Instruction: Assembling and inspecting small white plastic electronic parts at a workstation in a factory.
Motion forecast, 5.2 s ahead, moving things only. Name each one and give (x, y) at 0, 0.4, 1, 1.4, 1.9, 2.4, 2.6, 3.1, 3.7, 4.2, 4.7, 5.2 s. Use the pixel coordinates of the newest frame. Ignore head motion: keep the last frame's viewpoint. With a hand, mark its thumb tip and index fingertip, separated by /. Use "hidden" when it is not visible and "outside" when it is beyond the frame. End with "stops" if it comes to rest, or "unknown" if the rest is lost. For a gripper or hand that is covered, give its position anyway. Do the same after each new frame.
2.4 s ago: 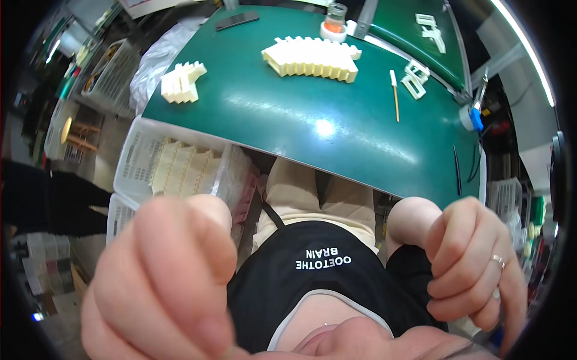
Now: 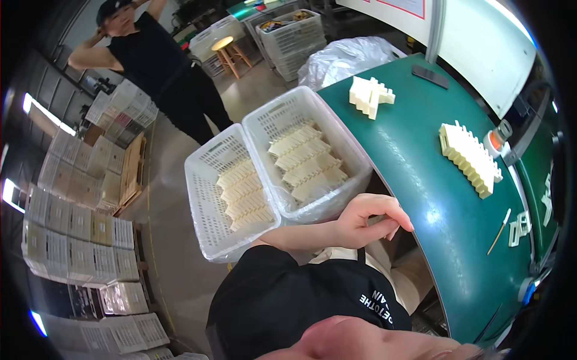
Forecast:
left hand: (394, 225)/(407, 230) (384, 223)/(401, 226) (446, 244)/(446, 248) (465, 224)/(469, 221) (472, 207)/(478, 194) (437, 153)/(435, 126) (417, 220)/(436, 209) (428, 217)/(433, 214) (428, 219)/(429, 218) (429, 218)/(429, 216) (429, 206)/(431, 205) (428, 200)/(428, 199)

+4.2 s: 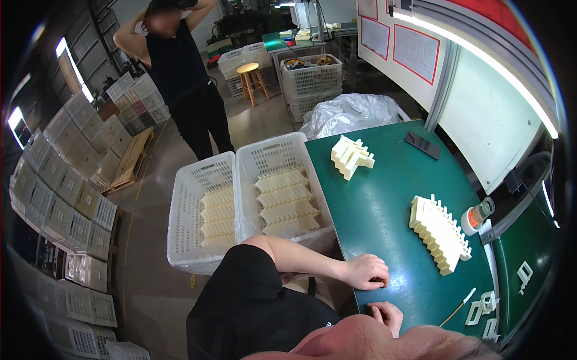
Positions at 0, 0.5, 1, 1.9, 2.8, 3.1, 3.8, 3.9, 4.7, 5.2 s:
long stack of white plastic parts: (439, 233) (439, 233) (439, 233) (439, 233) (439, 233) (439, 233) (411, 292) (401, 308) (408, 306) (426, 267)
left hand: (380, 286)/(381, 284) (383, 275)/(386, 274) (384, 269)/(385, 268) (233, 318)/(241, 316) (237, 226)/(248, 222) (390, 197)/(390, 188) (388, 270)/(398, 244) (378, 288)/(393, 264) (389, 277)/(398, 259) (405, 237)/(403, 222)
right hand: (373, 309)/(372, 307) (376, 302)/(375, 300) (377, 296)/(375, 295) (367, 303)/(367, 301) (366, 309)/(367, 307) (419, 298)/(420, 292) (411, 330)/(425, 321) (398, 347)/(412, 339) (400, 344)/(413, 335) (430, 303)/(438, 294)

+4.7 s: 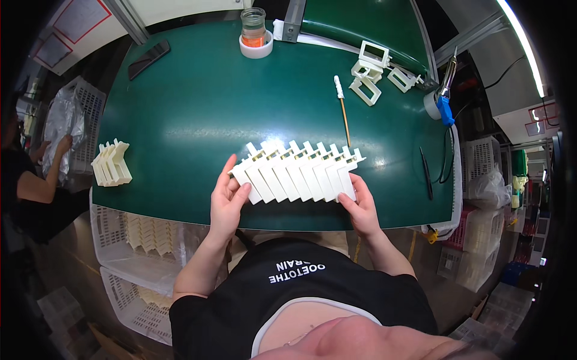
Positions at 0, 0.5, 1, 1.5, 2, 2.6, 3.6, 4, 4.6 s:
long stack of white plastic parts: (297, 175) (263, 132) (265, 131) (263, 132) (258, 134) (264, 128) stops
wooden swab with white tip: (343, 110) (343, 110) (350, 111) (333, 7) outside (316, 46) (362, 136) stops
left hand: (247, 185)/(235, 159) (212, 143)/(200, 131) (212, 137)/(218, 148) (216, 140)/(225, 147) (216, 139)/(225, 153) (226, 131)/(232, 147) (162, 201)/(168, 205) (86, 232)/(85, 231) (117, 160)/(88, 142)
right hand: (340, 196)/(339, 174) (312, 142)/(308, 125) (348, 104)/(344, 93) (316, 12)/(308, 11) (264, 1)/(262, 1) (313, 44)/(306, 35) (360, 131)/(356, 123) (360, 132)/(356, 125) (359, 134)/(355, 129)

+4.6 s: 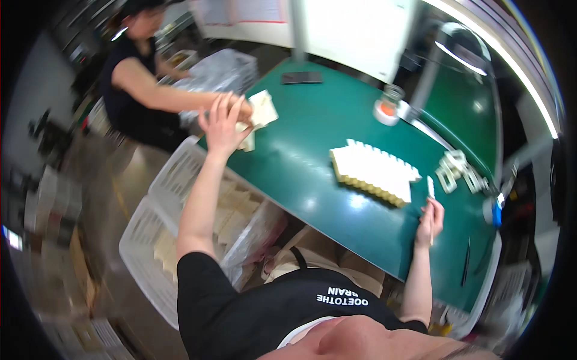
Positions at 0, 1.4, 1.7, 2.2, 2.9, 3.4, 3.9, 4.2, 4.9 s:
long stack of white plastic parts: (373, 172) (373, 172) (373, 172) (373, 172) (373, 172) (373, 172) (373, 173) (385, 187) (387, 191)
wooden swab with white tip: (431, 209) (405, 330) (391, 333) (405, 322) (432, 293) (422, 267) (416, 200) (427, 201) (428, 211)
single white plastic part: (261, 108) (385, 278) (382, 275) (395, 317) (194, 128) (226, 126) (227, 121) stops
yellow air blow gun: hidden (386, 332) (380, 326) (443, 326) hidden hidden (447, 325) stops
left hand: (249, 129)/(242, 98) (381, 273)/(379, 275) (375, 269)/(374, 270) (398, 312)/(398, 314) (187, 128)/(200, 122) (228, 121)/(219, 118) (334, 162)/(340, 165) (352, 189)/(365, 186) (356, 190)/(365, 192)
right hand: (430, 206)/(428, 200) (395, 334)/(402, 329) (378, 330)/(384, 328) (444, 325)/(449, 326) (416, 288)/(425, 281) (406, 265)/(407, 260) (400, 197)/(411, 183) (412, 199)/(420, 185) (414, 209)/(422, 195)

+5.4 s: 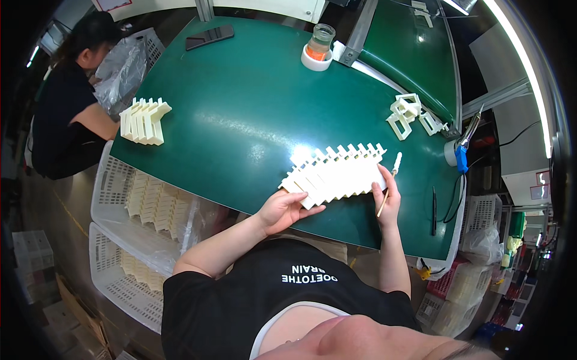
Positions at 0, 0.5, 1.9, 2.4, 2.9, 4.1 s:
long stack of white plastic parts: (335, 175) (352, 173) stops
wooden swab with white tip: (389, 184) (353, 213) (313, 227) (321, 211) (339, 216) (346, 216)
small bunch of white plastic parts: hidden (279, 203) (282, 204) (279, 205) (271, 199) (257, 206)
left hand: (304, 193)/(316, 178) (280, 214)/(293, 196) (284, 221)/(296, 199) (284, 222)/(297, 198) (268, 218)/(277, 192) (253, 224)/(270, 209)
right hand: (374, 184)/(380, 168) (356, 231)/(350, 216) (301, 227)/(304, 229) (319, 225)/(320, 230) (350, 238)/(341, 226) (355, 204)/(341, 218)

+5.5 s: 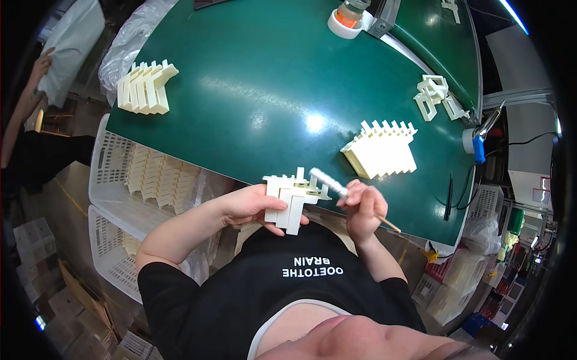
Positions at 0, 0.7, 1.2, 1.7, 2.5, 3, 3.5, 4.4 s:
long stack of white plastic parts: (381, 151) (381, 151) (381, 151) (381, 151) (374, 145) (369, 148) (382, 168) (385, 168)
wooden swab with white tip: (354, 200) (318, 173) (313, 175) (350, 170) (416, 174) (405, 175) (397, 195) (380, 214)
small bunch of white plastic parts: (293, 198) (282, 139) (278, 142) (260, 37) (276, 24) stops
small bunch of white plastic parts: hidden hidden hidden hidden hidden hidden (336, 177) (320, 198)
left hand: (286, 204)/(302, 196) (265, 143)/(276, 141) (266, 155)/(243, 125) (270, 45)/(233, 24) (328, 164)/(330, 151) (349, 157)/(361, 163) (330, 200)/(338, 203) (311, 223)/(318, 225)
right hand: (364, 187)/(347, 200) (298, 181)/(305, 157) (300, 176)/(300, 168) (327, 174)/(331, 159) (397, 169)/(414, 158) (387, 175)/(403, 156) (374, 200)/(397, 172) (389, 220)/(375, 222)

